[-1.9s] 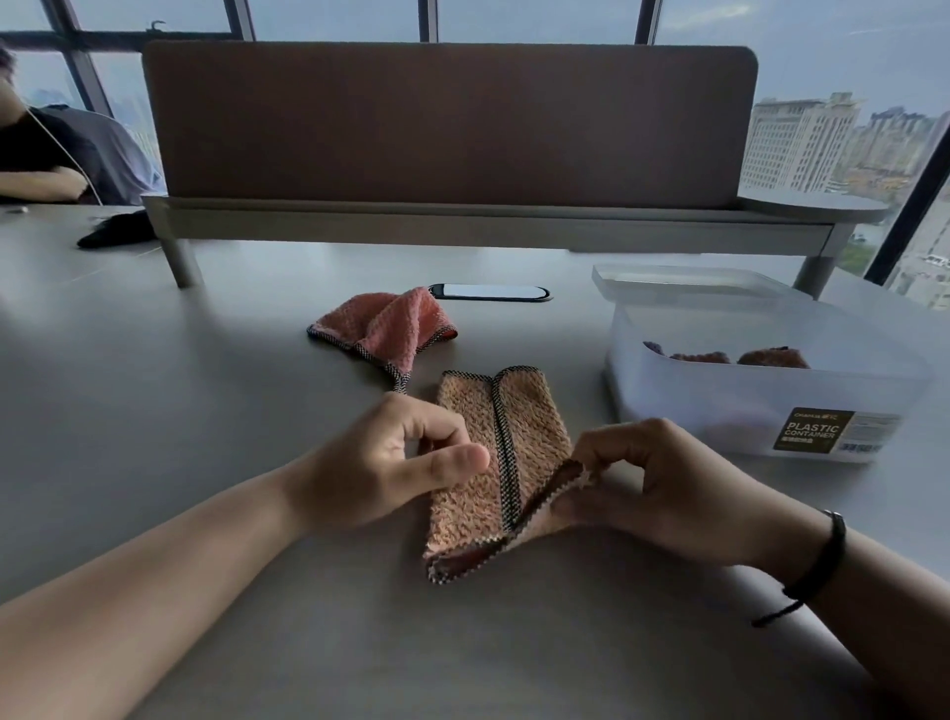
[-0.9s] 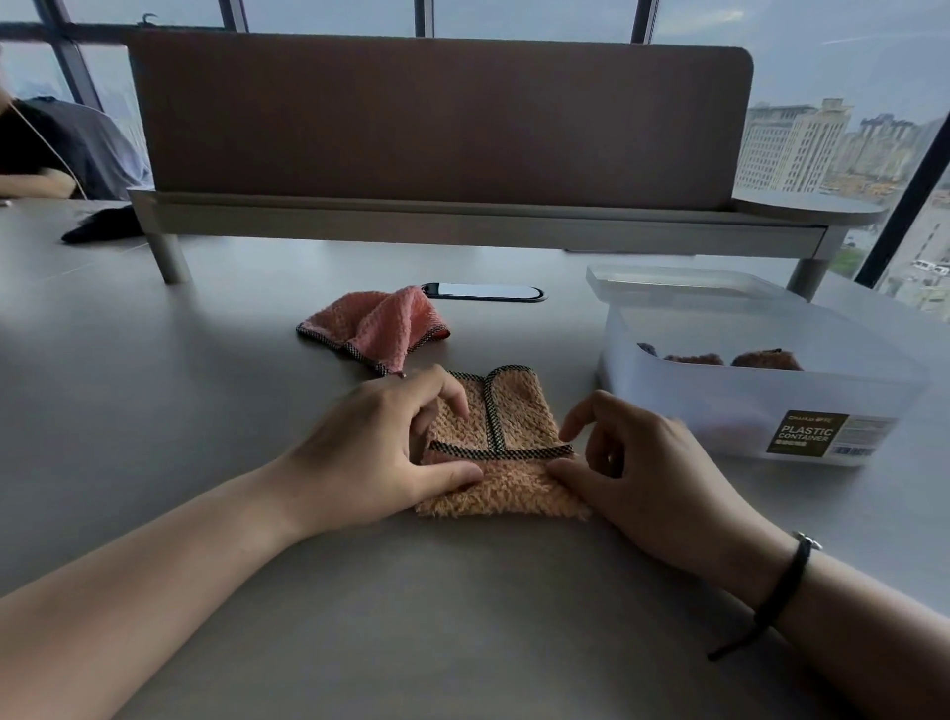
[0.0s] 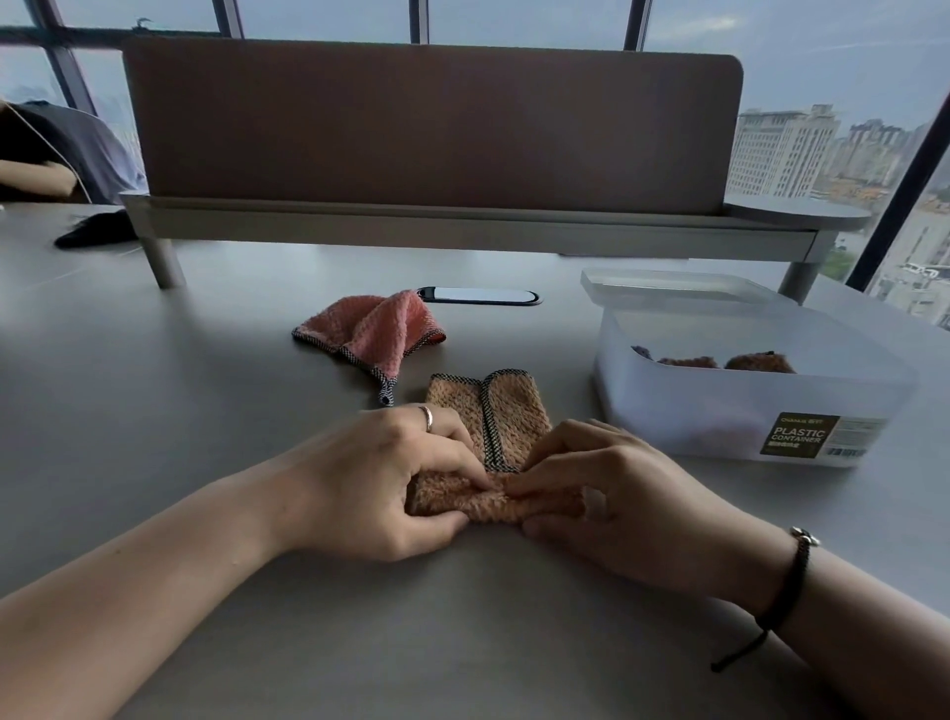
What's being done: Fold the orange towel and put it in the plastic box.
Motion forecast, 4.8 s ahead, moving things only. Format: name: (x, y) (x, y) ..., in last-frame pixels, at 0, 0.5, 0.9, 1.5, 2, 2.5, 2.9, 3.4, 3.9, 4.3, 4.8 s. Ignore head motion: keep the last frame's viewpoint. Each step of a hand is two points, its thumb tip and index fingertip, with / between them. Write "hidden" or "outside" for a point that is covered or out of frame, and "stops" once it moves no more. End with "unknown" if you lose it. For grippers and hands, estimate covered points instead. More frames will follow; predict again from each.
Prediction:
orange towel: (487, 448) (493, 439) (498, 441) (499, 451) (495, 445) (493, 439) (490, 431) (503, 440) (498, 458) (496, 449) (584, 360)
left hand: (471, 520)/(496, 484) (443, 468)/(449, 463) (468, 474)/(462, 457) (471, 439)/(443, 424) (474, 443)/(472, 399) (457, 437)/(460, 409) (485, 498)/(504, 429) (466, 426)/(470, 413) (471, 439)/(445, 435) (476, 417)/(447, 399) (583, 310)/(522, 296)
right hand: (524, 529)/(496, 481) (551, 478)/(536, 440) (546, 485)/(544, 448) (536, 462)/(559, 436) (541, 456)/(545, 431) (549, 452)/(535, 446) (525, 486)/(504, 418) (533, 440)/(542, 395) (529, 446)/(556, 451) (541, 463)/(569, 449) (629, 408)/(632, 386)

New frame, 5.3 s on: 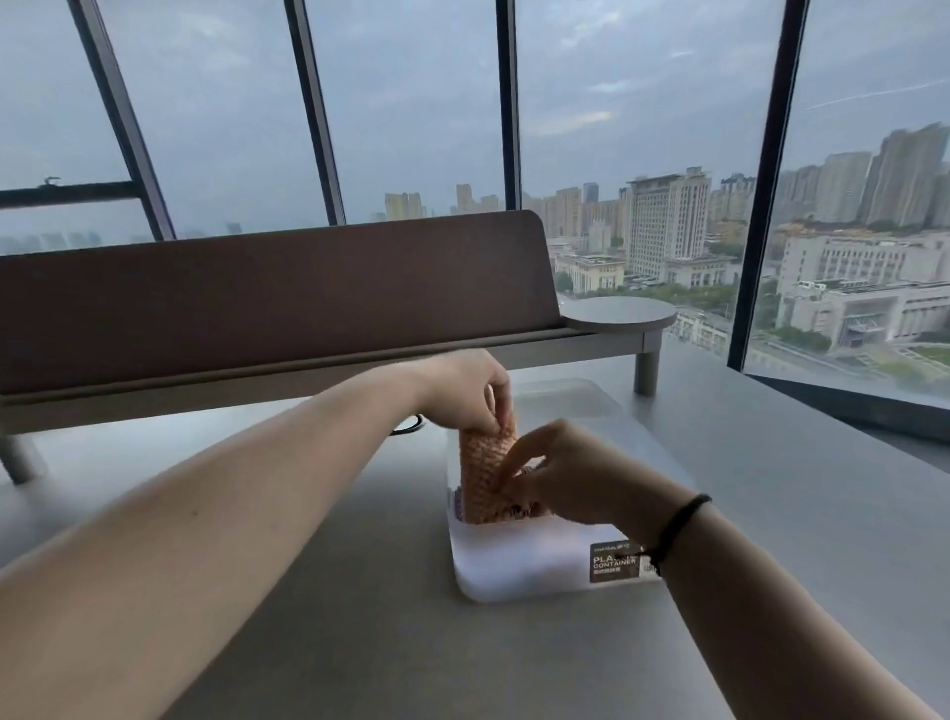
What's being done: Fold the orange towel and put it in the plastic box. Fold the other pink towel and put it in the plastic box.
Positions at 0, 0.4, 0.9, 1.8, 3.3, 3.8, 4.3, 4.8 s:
orange towel: (484, 469) (474, 502) (485, 501) (474, 495) stops
pink towel: (224, 503) (224, 503) (224, 503) (311, 536) (279, 550) (303, 546) (287, 529) (296, 662)
left hand: (499, 429)/(505, 424) (480, 476)/(489, 474) (464, 428)/(468, 443) (287, 577)/(288, 575) (174, 519)/(162, 565) (252, 545)/(227, 592) (107, 494)/(131, 488) (157, 544)/(164, 542)
right hand: (507, 491)/(493, 494) (522, 503)/(511, 507) (469, 494)/(494, 474) (307, 607)/(324, 547) (276, 633)/(361, 599) (283, 607)/(302, 555) (323, 478)/(315, 486) (316, 497)/(337, 506)

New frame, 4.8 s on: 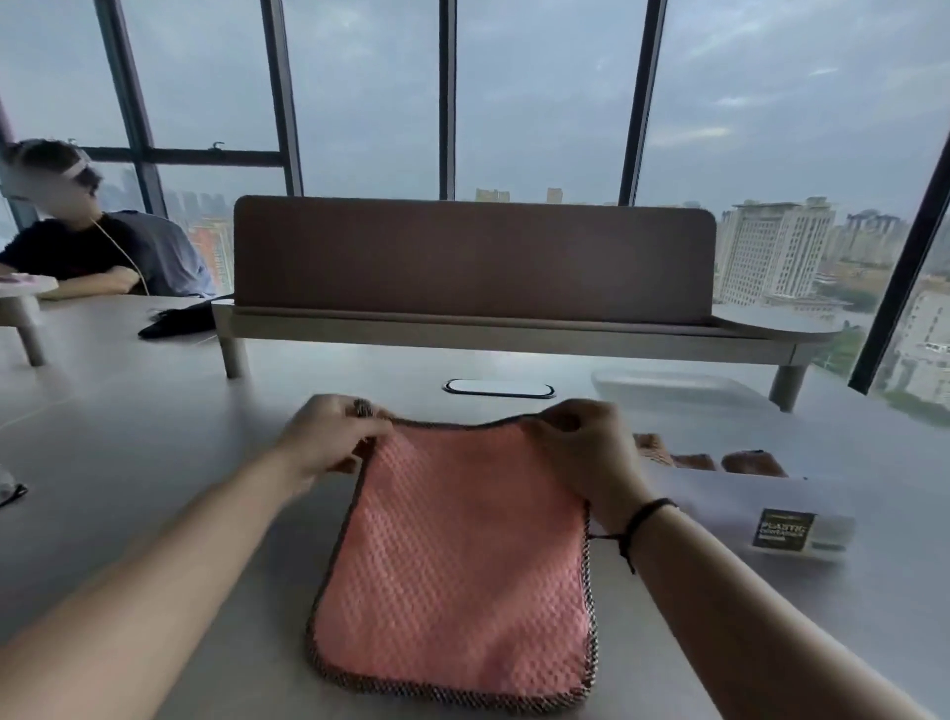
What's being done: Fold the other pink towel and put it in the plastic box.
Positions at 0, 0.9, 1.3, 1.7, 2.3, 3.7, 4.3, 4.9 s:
pink towel: (463, 557) (449, 581) (466, 580) (469, 569) (470, 554) (471, 522) (480, 519) (479, 524)
left hand: (392, 431)/(396, 431) (384, 510)/(380, 497) (397, 513)/(394, 492) (397, 491)/(392, 483) (430, 478)/(426, 464) (428, 512)/(439, 503) (413, 512)/(421, 504) (439, 498)/(410, 490)
right hand: (522, 420)/(535, 432) (552, 546)/(533, 541) (573, 524)/(549, 525) (532, 528)/(564, 541) (529, 520)/(529, 485) (539, 520)/(531, 496) (553, 519)/(552, 511) (542, 512)/(541, 504)

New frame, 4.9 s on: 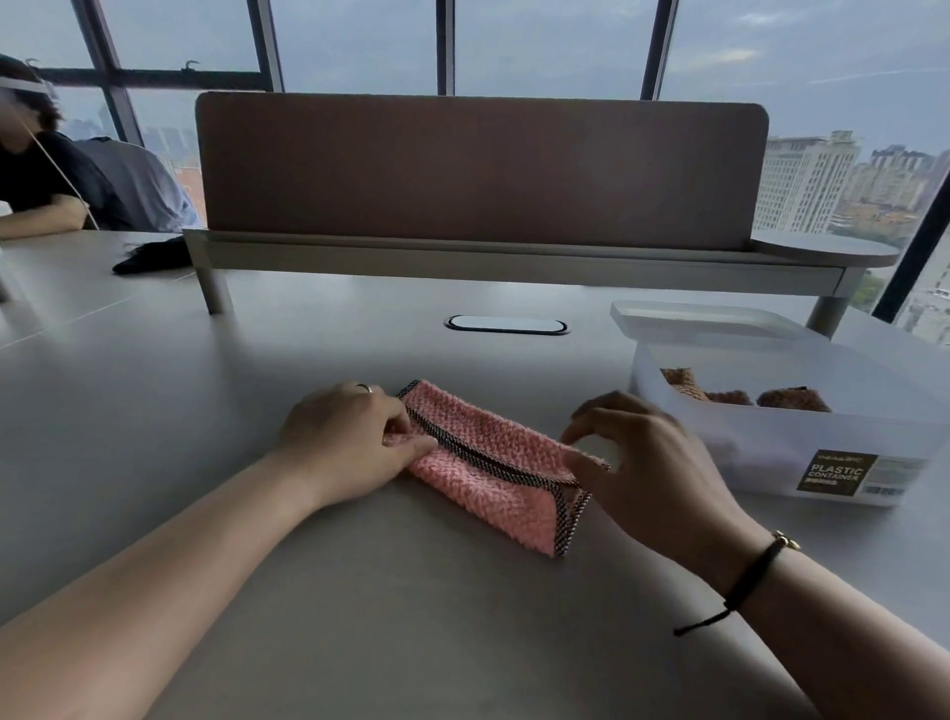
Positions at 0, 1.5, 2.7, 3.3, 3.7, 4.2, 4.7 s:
pink towel: (490, 466) (491, 474) (502, 451) (504, 448) (506, 444) (513, 434) (515, 442)
left hand: (443, 437)/(410, 429) (489, 505)/(487, 437) (477, 455)/(469, 456) (494, 466)/(466, 432) (496, 514)/(499, 471) (474, 479)/(497, 449) (478, 456)/(482, 451)
right hand: (562, 452)/(560, 444) (558, 561)/(520, 533) (547, 455)/(558, 461) (537, 462)/(554, 427) (523, 509)/(513, 469) (538, 468)/(536, 467) (564, 473)/(572, 468)

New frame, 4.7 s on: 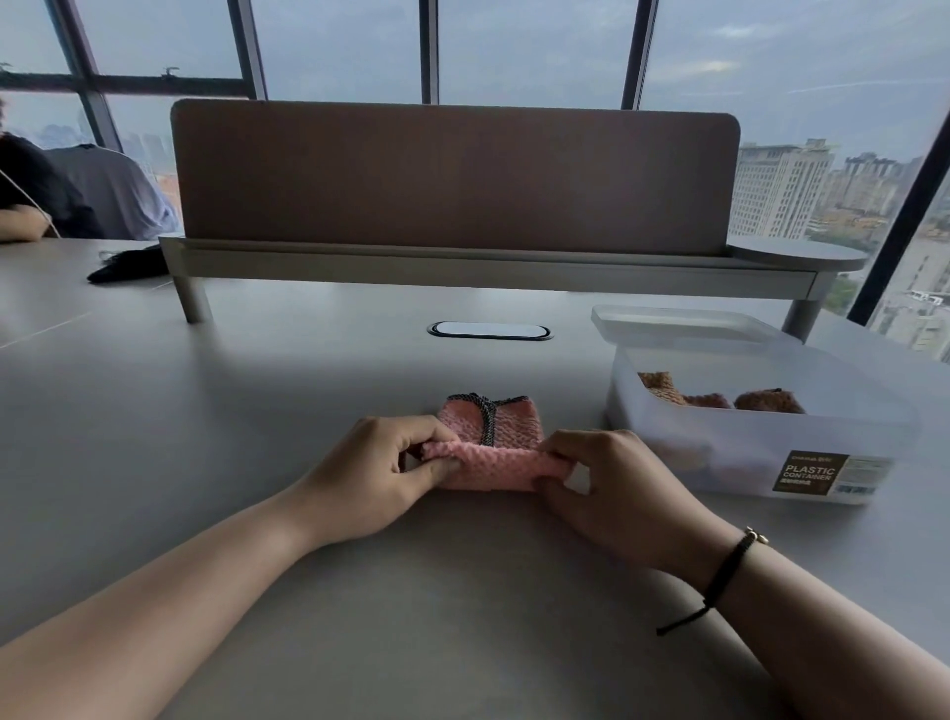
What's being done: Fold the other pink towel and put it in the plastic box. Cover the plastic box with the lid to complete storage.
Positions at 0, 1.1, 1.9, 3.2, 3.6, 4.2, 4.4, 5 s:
pink towel: (494, 448) (494, 465) (487, 459) (494, 450) (701, 345) (697, 406) (535, 419) (535, 419)
translucent plastic box with hinged lid: (751, 417) (751, 417) (751, 417) (751, 417) (751, 417) (751, 417) (751, 417) (588, 438)
left hand: (457, 464)/(462, 458) (488, 517)/(489, 475) (456, 447)/(451, 446) (510, 424)/(434, 398) (714, 290)/(709, 281) (721, 382)/(718, 387) (703, 355)/(705, 363) (476, 351)/(477, 324)
right hand: (543, 479)/(551, 474) (514, 462)/(521, 460) (526, 465)/(526, 440) (570, 474)/(559, 472) (773, 353)/(759, 351) (745, 393)/(808, 402) (767, 352)/(773, 399) (665, 383)/(655, 361)

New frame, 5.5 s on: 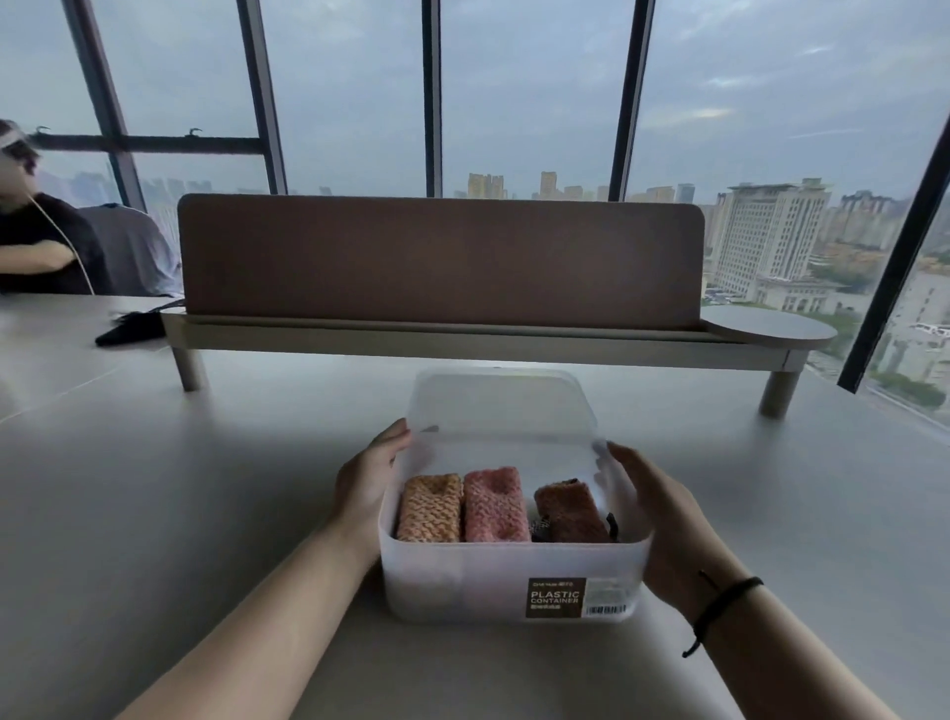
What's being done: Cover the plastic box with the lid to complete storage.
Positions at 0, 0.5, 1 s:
left hand: (422, 437)/(440, 428) (377, 409)/(410, 407) (409, 441)/(433, 445)
right hand: (594, 449)/(582, 450) (679, 432)/(608, 434) (606, 478)/(580, 445)

